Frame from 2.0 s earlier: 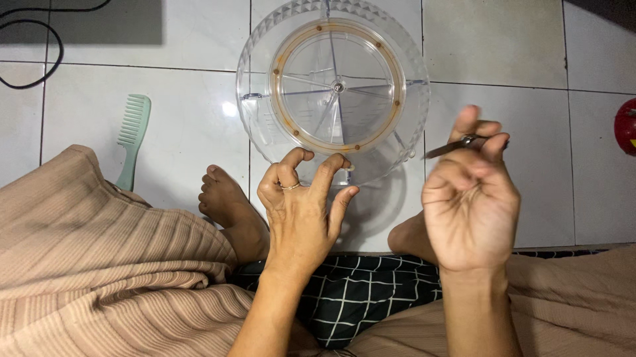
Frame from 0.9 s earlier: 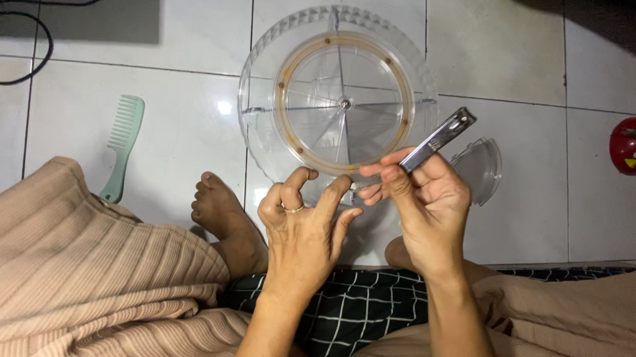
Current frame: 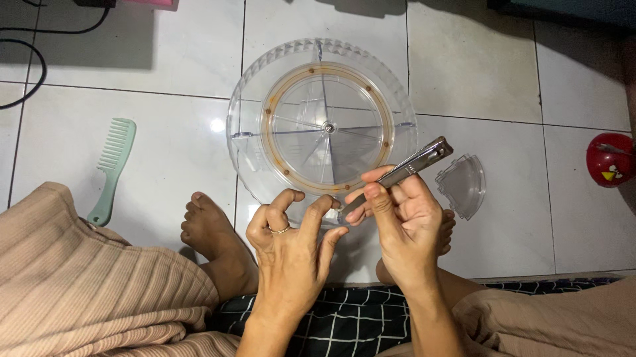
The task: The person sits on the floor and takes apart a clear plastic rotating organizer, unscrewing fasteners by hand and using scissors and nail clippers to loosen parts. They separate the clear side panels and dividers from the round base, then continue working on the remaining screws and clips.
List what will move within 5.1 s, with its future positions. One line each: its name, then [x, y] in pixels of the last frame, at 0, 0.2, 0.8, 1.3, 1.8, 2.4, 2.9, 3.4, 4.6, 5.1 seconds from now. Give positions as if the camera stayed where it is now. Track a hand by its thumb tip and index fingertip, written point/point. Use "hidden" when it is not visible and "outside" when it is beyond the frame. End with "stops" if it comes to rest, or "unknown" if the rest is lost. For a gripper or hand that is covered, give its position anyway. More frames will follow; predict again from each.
metal nail clipper: [407, 169] [409, 170] [409, 163] [408, 173] [391, 266] [405, 301] [438, 222] [410, 197] outside outside
left hand: [343, 232]/[331, 203] [344, 232]/[332, 204] [344, 231]/[333, 204] [345, 229]/[333, 205] [342, 226]/[333, 204] [343, 222]/[336, 201] [331, 218]/[330, 204] [323, 217]/[314, 191] outside outside
right hand: [371, 187]/[367, 176] [372, 186]/[369, 174] [371, 183]/[369, 174] [366, 195]/[365, 190] [353, 237]/[361, 231] [366, 265]/[381, 258] [396, 215]/[398, 203] [384, 203]/[382, 189] outside outside

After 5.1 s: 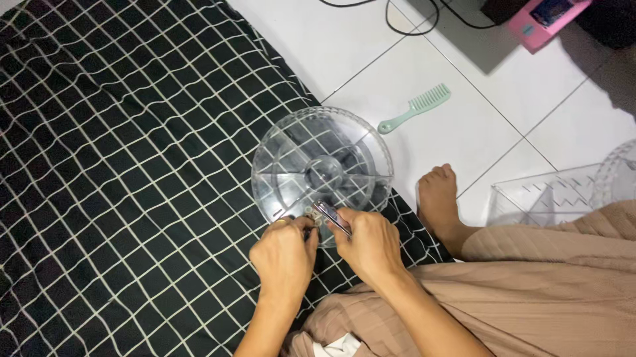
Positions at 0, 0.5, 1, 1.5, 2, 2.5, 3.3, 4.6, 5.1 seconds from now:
metal nail clipper: [333, 218] [452, 231] outside outside outside outside outside outside outside
clear rotating organizer with an amber ring: [591, 190] [591, 190] [591, 190] [597, 220] [599, 222] [591, 226] [635, 248] outside outside
left hand: [313, 231]/[307, 226] [420, 223]/[418, 216] outside outside/[583, 151] [602, 167]/[573, 174] [556, 214]/[542, 208] [565, 263]/[525, 233] [612, 312]/[618, 292] [611, 311]/[613, 294]
right hand: [334, 226]/[341, 226] [437, 240]/[433, 237] outside outside outside outside outside outside outside

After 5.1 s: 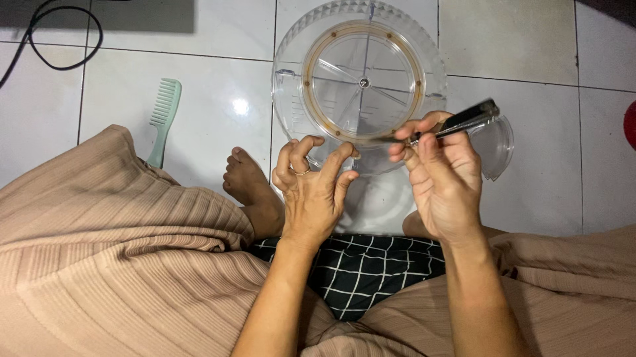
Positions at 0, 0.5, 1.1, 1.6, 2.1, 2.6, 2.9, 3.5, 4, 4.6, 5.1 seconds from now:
metal nail clipper: [455, 123] [439, 130] [415, 122] [413, 118] [400, 197] [408, 218] [437, 235] [455, 141] [30, 40] [68, 339] [84, 330]
left hand: [359, 172]/[353, 155] [358, 173]/[351, 155] [360, 173]/[351, 157] [363, 178]/[352, 159] [362, 177]/[353, 159] [350, 171]/[352, 160] [348, 172]/[352, 160] [344, 156]/[343, 143] outside outside outside
right hand: [430, 135]/[420, 128] [397, 141]/[413, 125] [380, 141]/[392, 128] [377, 145]/[388, 131] [367, 176]/[379, 173] [374, 192]/[386, 190] [393, 191]/[413, 194] [427, 134]/[436, 124] [65, 133]/[8, 86] [86, 340]/[70, 326] [102, 327]/[89, 317]

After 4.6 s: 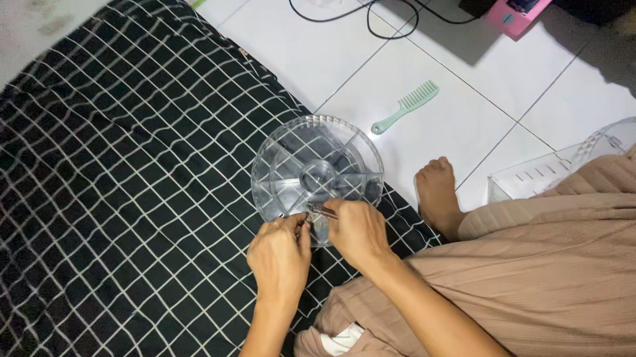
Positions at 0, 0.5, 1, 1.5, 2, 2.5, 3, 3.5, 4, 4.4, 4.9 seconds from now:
metal nail clipper: [323, 210] [320, 212] [321, 218] [443, 212] outside outside outside outside outside outside outside
clear rotating organizer with an amber ring: [581, 159] [581, 159] [581, 159] [581, 159] outside outside outside outside outside outside outside
left hand: [305, 226]/[300, 219] [311, 228]/[304, 221] [317, 233]/[307, 229] [386, 199]/[379, 187] outside [588, 165]/[575, 162] [583, 211]/[565, 195] [602, 260]/[572, 239] [613, 282]/[582, 260] [606, 255]/[562, 226] outside
right hand: [333, 220]/[328, 204] [331, 220]/[327, 206] [335, 227]/[338, 215] [440, 223]/[436, 216] outside outside outside outside outside outside outside

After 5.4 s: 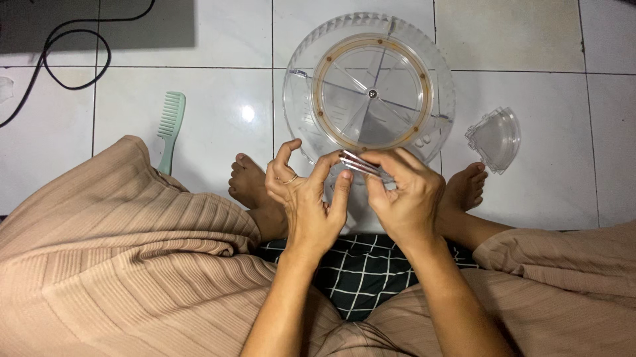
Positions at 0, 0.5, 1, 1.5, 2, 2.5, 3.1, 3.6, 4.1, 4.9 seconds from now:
metal nail clipper: [363, 166] [368, 170] [368, 168] [501, 130] [421, 127] [406, 132] [431, 116] [444, 123] [429, 129] [423, 133]
left hand: [350, 176]/[344, 160] [352, 176]/[343, 157] [357, 180]/[347, 159] [360, 178]/[357, 160] [360, 177]/[356, 158] [361, 176]/[357, 157] stops
right hand: [371, 168]/[367, 153] [375, 164]/[370, 152] [376, 169]/[369, 155] [474, 125]/[437, 139] [393, 142]/[388, 133] [397, 139]/[391, 128] [416, 128]/[409, 123] [402, 138]/[398, 124] [392, 144]/[388, 138] [388, 152]/[384, 149]

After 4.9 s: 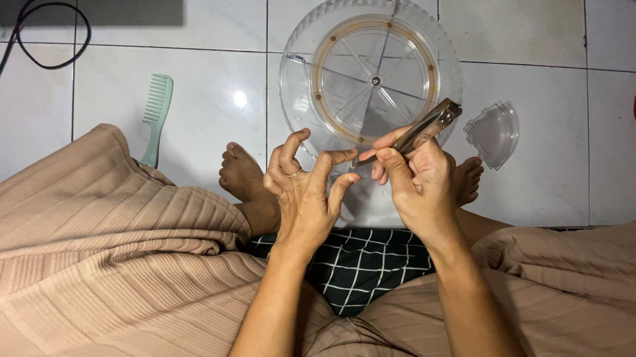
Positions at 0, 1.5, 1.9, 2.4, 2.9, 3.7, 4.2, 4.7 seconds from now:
metal nail clipper: [421, 130] [447, 152] [415, 115] outside [73, 327] outside [377, 157] [483, 144]
clear rotating organizer with an amber ring: [376, 81] [376, 81] [376, 81] [376, 81] [376, 81] [376, 81] [376, 81] [363, 87]
left hand: [358, 176]/[350, 157] [347, 163]/[349, 147] [249, 193]/[249, 169] outside outside outside [264, 244]/[263, 223] outside/[279, 30]
right hand: [384, 148]/[379, 145] [407, 149]/[415, 133] [358, 149]/[356, 130] outside [74, 341]/[87, 315] outside [353, 177]/[344, 168] [468, 136]/[460, 142]

